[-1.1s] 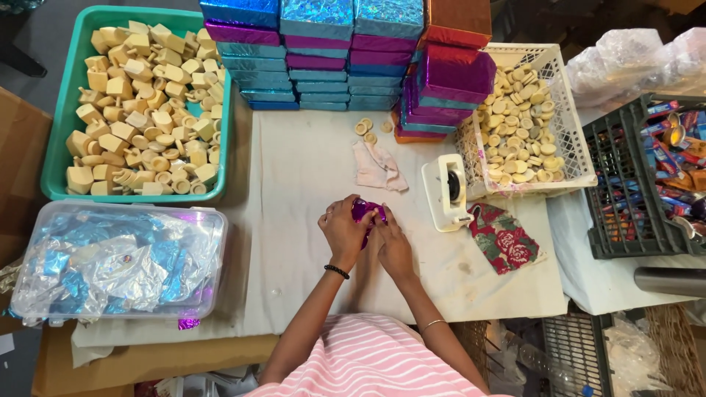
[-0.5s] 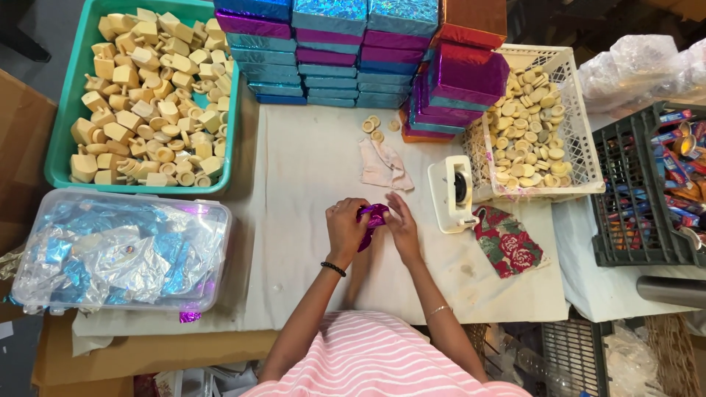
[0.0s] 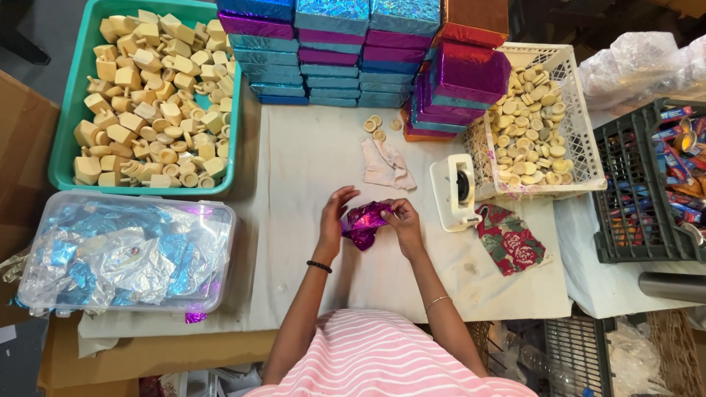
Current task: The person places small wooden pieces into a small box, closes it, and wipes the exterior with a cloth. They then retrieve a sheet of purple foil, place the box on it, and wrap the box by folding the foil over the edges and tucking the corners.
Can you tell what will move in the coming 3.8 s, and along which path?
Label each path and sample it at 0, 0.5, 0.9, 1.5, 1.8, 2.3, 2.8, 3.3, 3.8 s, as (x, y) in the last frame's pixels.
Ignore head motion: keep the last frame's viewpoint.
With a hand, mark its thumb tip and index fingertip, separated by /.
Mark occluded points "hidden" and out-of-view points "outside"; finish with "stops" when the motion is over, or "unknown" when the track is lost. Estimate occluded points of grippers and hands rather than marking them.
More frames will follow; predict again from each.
left hand: (337, 194)/(353, 188) (360, 214)/(352, 198) (335, 200)/(348, 186) (352, 208)/(356, 200) (358, 211)/(356, 202) (357, 213)/(360, 205) (349, 208)/(349, 201) (351, 205)/(347, 201) (356, 210)/(352, 202)
right hand: (383, 213)/(392, 207) (382, 212)/(385, 212) (384, 213)/(385, 212) (381, 208)/(386, 204) (382, 207)/(383, 189) (385, 209)/(379, 202) (375, 205)/(370, 194) (377, 206)/(370, 196) (368, 210)/(372, 200)

